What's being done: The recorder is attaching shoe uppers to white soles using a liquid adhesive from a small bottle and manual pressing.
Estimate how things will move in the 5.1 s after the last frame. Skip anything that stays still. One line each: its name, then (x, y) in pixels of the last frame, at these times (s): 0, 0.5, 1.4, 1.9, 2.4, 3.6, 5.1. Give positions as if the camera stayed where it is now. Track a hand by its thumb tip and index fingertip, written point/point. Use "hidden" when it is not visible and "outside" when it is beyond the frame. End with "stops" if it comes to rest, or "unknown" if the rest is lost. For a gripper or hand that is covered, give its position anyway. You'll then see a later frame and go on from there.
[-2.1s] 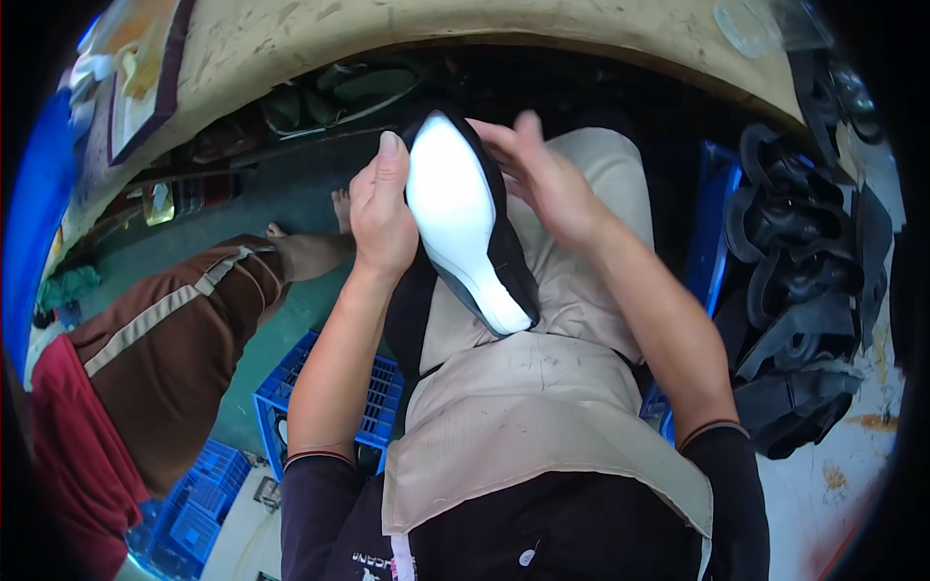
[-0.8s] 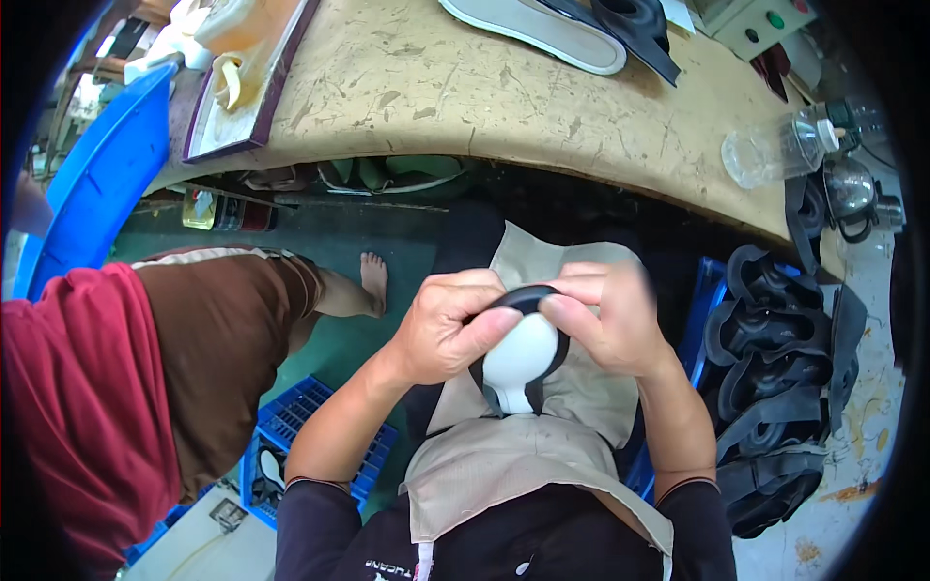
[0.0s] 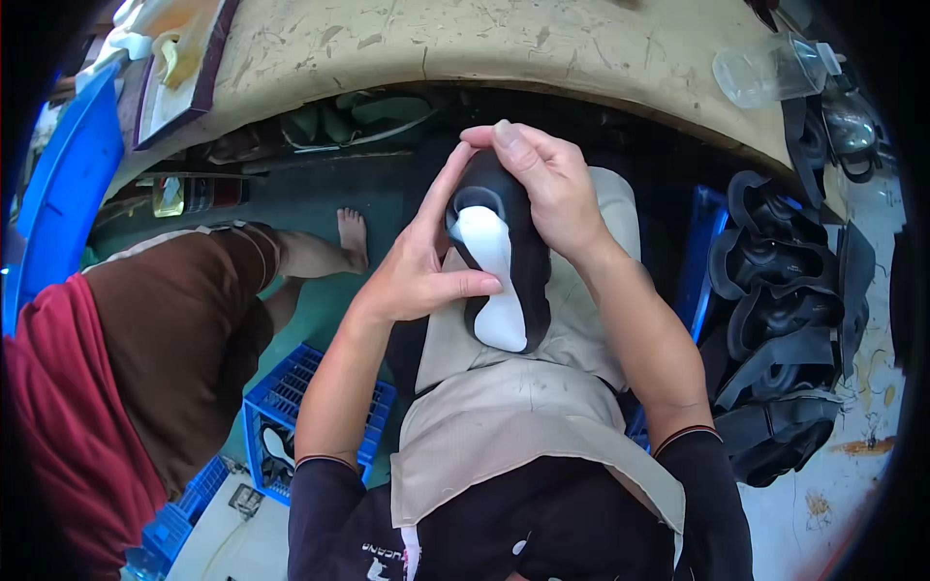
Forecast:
black sandal with black-and-white wedge sole: (497, 250) (450, 237) (424, 260) (455, 253) (434, 250) (472, 235) (382, 264)
left hand: (497, 287)/(464, 151) (443, 266)/(407, 149) (421, 269)/(388, 187) (453, 253)/(415, 177) (431, 256)/(389, 183) (447, 217)/(457, 157) (374, 267)/(347, 226)
right hand: (488, 146)/(470, 137) (453, 202)/(444, 213) (431, 251)/(445, 205) (483, 269)/(483, 228) (467, 261)/(462, 251) (480, 199)/(456, 145) (404, 287)/(399, 242)

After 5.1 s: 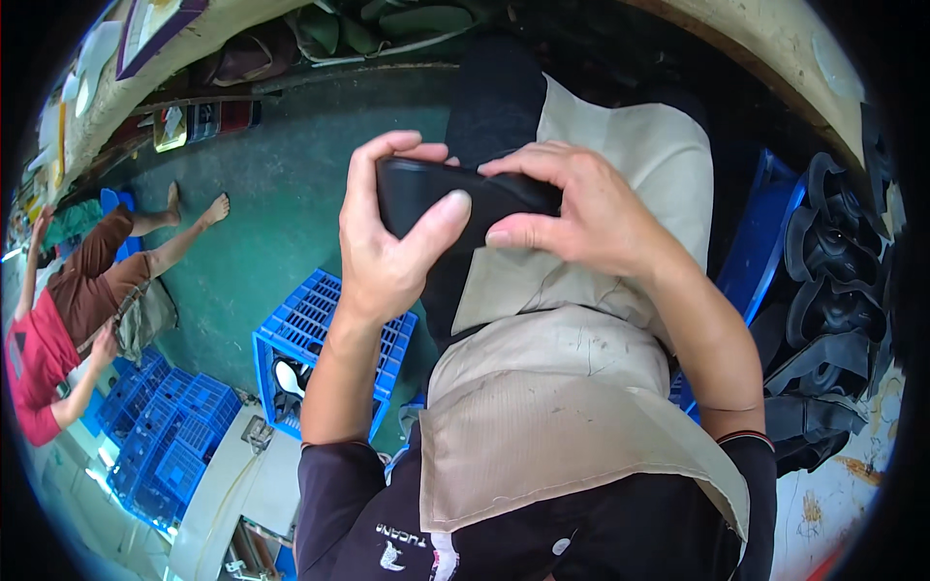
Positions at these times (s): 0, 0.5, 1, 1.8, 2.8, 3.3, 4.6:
black sandal with black-and-white wedge sole: (472, 200) (499, 199) (511, 207) (537, 204) (467, 154) (469, 132) (244, 449)
left hand: (464, 206)/(416, 138) (475, 193)/(441, 135) (493, 217)/(467, 142) (504, 141)/(474, 136) (335, 95)/(388, 82) (375, 63)/(391, 58) (278, 334)/(280, 335)
right hand: (503, 237)/(495, 169) (537, 245)/(527, 192) (549, 215)/(533, 199) (558, 158)/(549, 171) (520, 194)/(519, 189) (506, 187)/(514, 164) (474, 101)/(459, 72)

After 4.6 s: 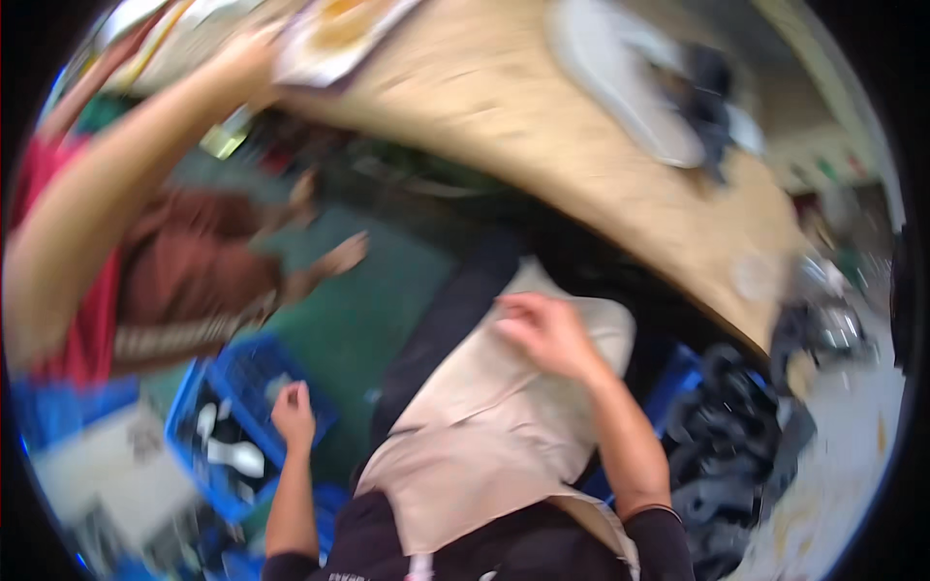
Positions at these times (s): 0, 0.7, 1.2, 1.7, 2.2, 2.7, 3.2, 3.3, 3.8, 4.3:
black sandal upper with grey underside: (628, 84) (658, 43) (628, 119) (571, 90) (566, 52) (380, 273) (490, 366) (491, 367) (499, 361) (514, 348)
black cross-strap sandal upper: (708, 102) (737, 83) (728, 126) stops
white wedge sole: hidden hidden hidden hidden outside outside (526, 444) stops

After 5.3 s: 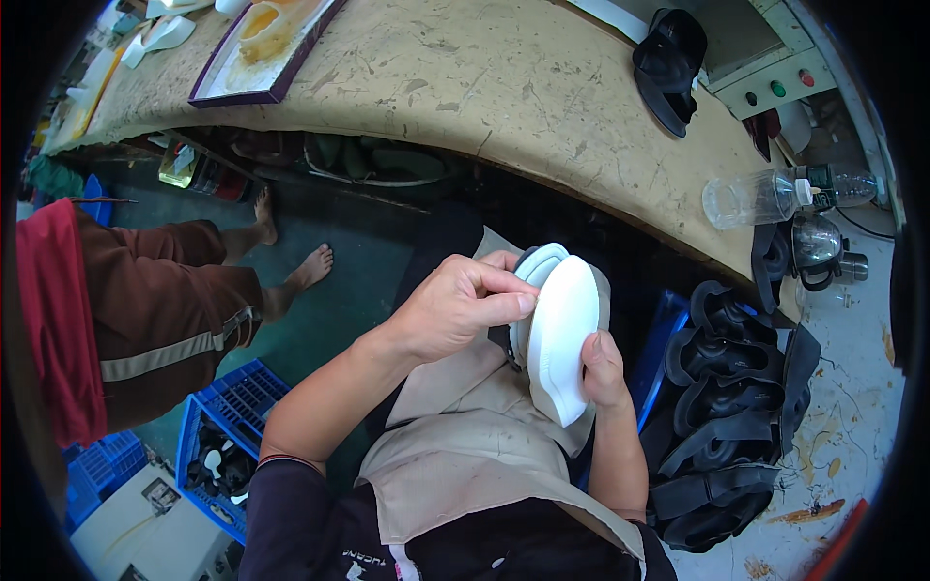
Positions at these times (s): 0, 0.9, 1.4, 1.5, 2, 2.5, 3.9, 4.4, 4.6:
black sandal upper with grey underside: (529, 283) (524, 287) (526, 284) (523, 270) (499, 296) (487, 315) (549, 350) (599, 365) (656, 307)
white wedge sole: (562, 338) (558, 337) (558, 338) (554, 336) (550, 337) (533, 339) (516, 387) (590, 411) (657, 357)
left hand: (528, 307)/(546, 299) (520, 309)/(541, 296) (522, 309)/(534, 309) (514, 306)/(528, 297) (484, 250)/(504, 240) (492, 265)/(509, 261) (512, 381)/(531, 344) (540, 360)/(561, 340) (531, 352)/(531, 298)
right hand: (592, 337)/(549, 320) (585, 336)/(544, 318) (584, 337)/(545, 318) (580, 336)/(543, 320) (576, 343)/(546, 332) (561, 342)/(533, 335) (534, 391)/(551, 393) (627, 403)/(585, 392) (724, 385)/(693, 324)

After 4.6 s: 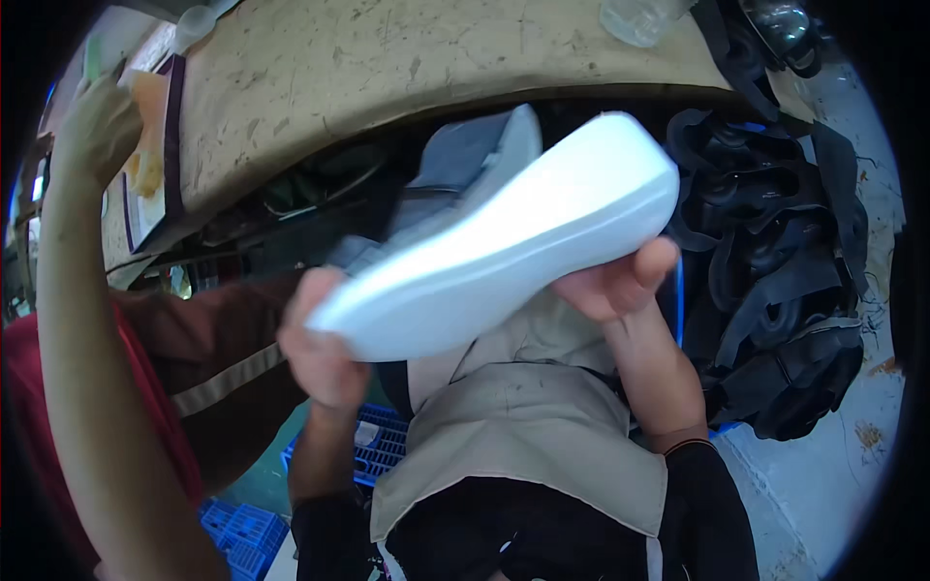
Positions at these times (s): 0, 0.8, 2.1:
black sandal upper with grey underside: (450, 182) (407, 249) (375, 266)
white wedge sole: (501, 244) (465, 245) (420, 254)
left hand: (334, 312)/(313, 261) (362, 197)/(392, 183) (339, 197)/(376, 185)
right hand: (664, 235)/(562, 165) (472, 283)/(464, 229) (429, 296)/(426, 224)

